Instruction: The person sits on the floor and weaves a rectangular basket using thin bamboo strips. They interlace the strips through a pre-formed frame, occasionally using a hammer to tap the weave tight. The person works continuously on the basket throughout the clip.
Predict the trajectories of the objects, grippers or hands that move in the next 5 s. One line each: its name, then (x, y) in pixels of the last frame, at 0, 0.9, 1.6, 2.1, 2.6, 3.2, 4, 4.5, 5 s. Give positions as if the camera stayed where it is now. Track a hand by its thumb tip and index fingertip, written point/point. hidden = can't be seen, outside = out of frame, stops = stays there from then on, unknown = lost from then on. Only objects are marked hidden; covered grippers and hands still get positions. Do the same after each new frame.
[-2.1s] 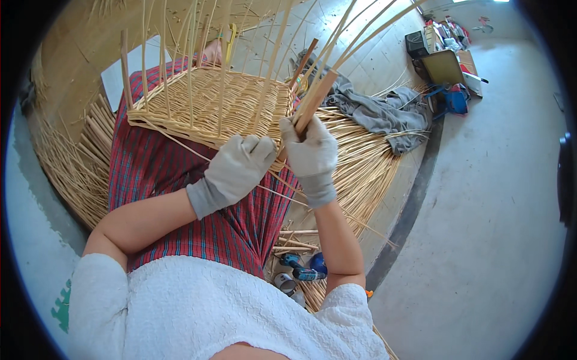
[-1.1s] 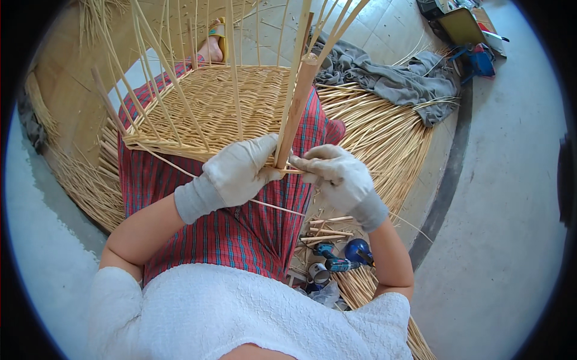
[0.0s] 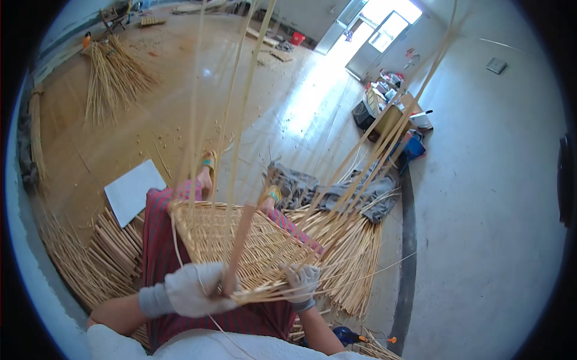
rectangular woven basket with upright stakes: (242, 247) (247, 228) (231, 224) (233, 226) (240, 231) (228, 230) (225, 231) (214, 233) (207, 220)
left hand: (231, 306)/(228, 289) (193, 238)/(193, 229) (191, 236)/(195, 231) (190, 237)/(193, 233) (189, 231)/(191, 229) (194, 233)/(192, 229) (203, 231)/(190, 229) (198, 227)/(190, 208) (209, 244)/(216, 238)
right hand: (279, 276)/(279, 263) (181, 160)/(198, 142) (297, 240)/(295, 236) (221, 252)/(223, 242) (181, 203)/(180, 169) (201, 251)/(203, 221) (244, 189)/(256, 177) (190, 162)/(189, 166) (196, 204)/(198, 184)

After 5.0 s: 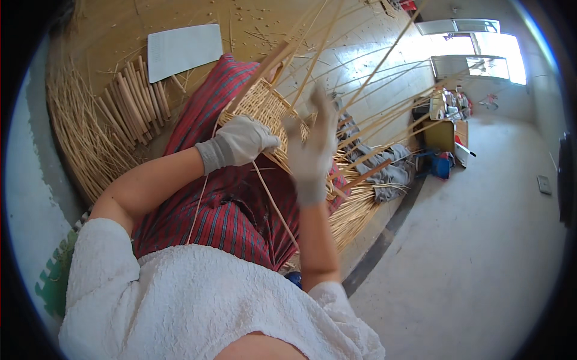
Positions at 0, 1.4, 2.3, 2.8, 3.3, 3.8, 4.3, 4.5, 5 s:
rectangular woven basket with upright stakes: (275, 121) (280, 129) (276, 128) (262, 130) (277, 135) (279, 138) (271, 135) (267, 136) (319, 160)
thin bamboo strip: hidden hidden hidden hidden hidden (129, 162) (111, 152) (127, 98) (362, 226)
left hand: (263, 147)/(272, 144) (269, 143)/(294, 146) (269, 144)/(296, 141) (260, 155)/(276, 148) (133, 166)/(131, 162) (126, 160)/(124, 153) (107, 135)/(110, 135) (122, 85)/(131, 82) (306, 170)/(311, 162)
right hand: (297, 108)/(313, 89) (304, 130)/(305, 136) (325, 146)/(349, 123) (287, 180)/(299, 165) (299, 185)/(315, 170) (300, 186)/(316, 173) (293, 183)/(308, 167) (305, 189)/(323, 175) (370, 234)/(368, 224)

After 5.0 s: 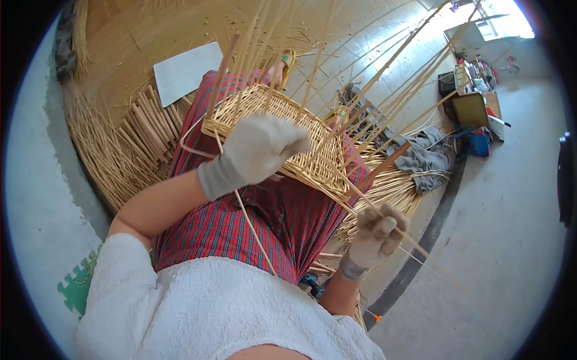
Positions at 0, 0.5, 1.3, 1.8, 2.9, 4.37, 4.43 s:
rectangular woven basket with upright stakes: (293, 137) (293, 137) (284, 141) (278, 142) (268, 133) (288, 140) (285, 139)
thin bamboo strip: (377, 212) (352, 245) (374, 194) (424, 136) hidden hidden hidden
thin bamboo strip: hidden hidden hidden hidden hidden (107, 183) (104, 163)
left hand: (302, 158)/(307, 149) (276, 198)/(275, 193) (287, 180)/(319, 170) (302, 186)/(325, 177) (333, 187)/(333, 184) (105, 185)/(107, 183) (98, 161)/(101, 156)
right hand: (388, 221)/(385, 209) (318, 212)/(315, 204) (370, 193)/(375, 174) (346, 200)/(351, 188) (372, 159)/(415, 156) (353, 198)/(360, 179) (352, 199)/(360, 180)

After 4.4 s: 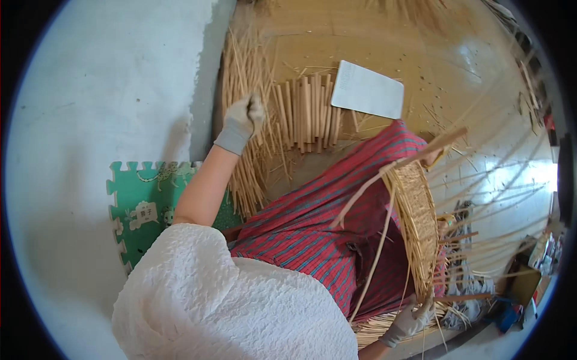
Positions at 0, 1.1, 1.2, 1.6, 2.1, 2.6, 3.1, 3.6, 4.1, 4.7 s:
rectangular woven basket with upright stakes: (415, 220) (425, 229) (425, 229) (425, 229) (427, 227) (430, 234) (430, 232) (438, 227) (429, 267) (425, 231)
thin bamboo strip: (250, 106) (395, 337) (395, 338) (395, 335) (418, 330) (429, 326) hidden hidden hidden hidden
left hand: (245, 100)/(252, 98) (383, 292)/(391, 298) (384, 293)/(392, 298) (384, 299)/(391, 301) (408, 293)/(423, 283) (408, 292)/(422, 285) (410, 288)/(423, 284) (432, 290)/(440, 275) (389, 330)/(403, 317) (408, 189)/(413, 178)
right hand: (417, 299)/(434, 290) (396, 337)/(398, 340) (397, 338)/(399, 340) (393, 332)/(394, 337) (412, 309)/(410, 305) (411, 299)/(422, 293) (420, 281)/(447, 275) (429, 297)/(450, 309) (402, 303)/(416, 307) (398, 246)/(422, 242)

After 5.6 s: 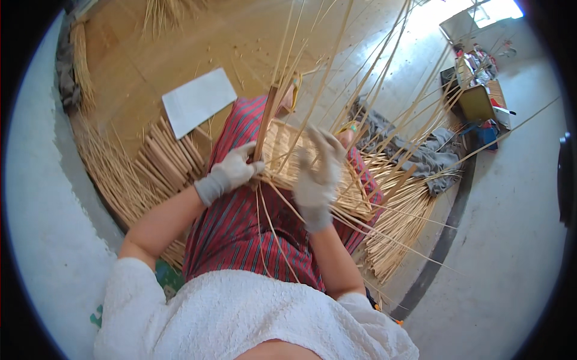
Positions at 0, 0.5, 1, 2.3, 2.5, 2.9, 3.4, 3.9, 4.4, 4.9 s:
left hand: (263, 163)/(265, 152) (268, 168)/(268, 160) (279, 167)/(264, 165) (289, 181)/(309, 163) (299, 189)/(316, 162) (294, 185)/(308, 175) (270, 157)/(286, 132) (267, 165)/(281, 146) (263, 151)/(275, 144) (245, 173)/(256, 162)
right hand: (306, 149)/(313, 124) (288, 185)/(293, 157) (330, 156)/(346, 134) (343, 199)/(349, 188) (356, 127)/(369, 108) (345, 216)/(360, 202) (291, 174)/(325, 151) (292, 175)/(315, 165) (319, 198)/(351, 172) (302, 210)/(334, 188)

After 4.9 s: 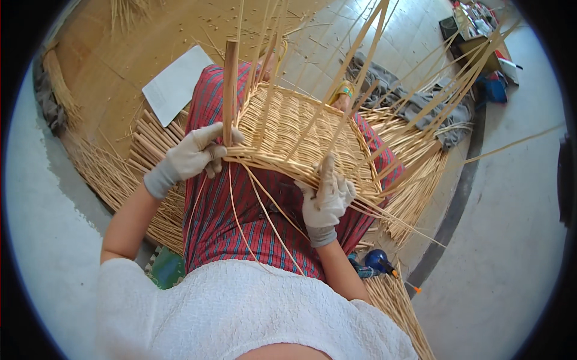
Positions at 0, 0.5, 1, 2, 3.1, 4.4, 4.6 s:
rectangular woven basket with upright stakes: (302, 139) (306, 135) (300, 130) (299, 133) (303, 132) (312, 134) (316, 130)
left hand: (226, 154)/(237, 139) (293, 162)/(314, 140) (299, 150)/(314, 136) (327, 175)/(348, 151) (340, 171)/(362, 152) (359, 190)/(369, 169) (361, 194)/(366, 176)
right hand: (300, 183)/(331, 154) (358, 183)/(348, 181) (346, 135)/(369, 105) (386, 125)/(412, 104) (400, 125)/(428, 96) (372, 190)/(373, 168) (366, 169)/(387, 130)

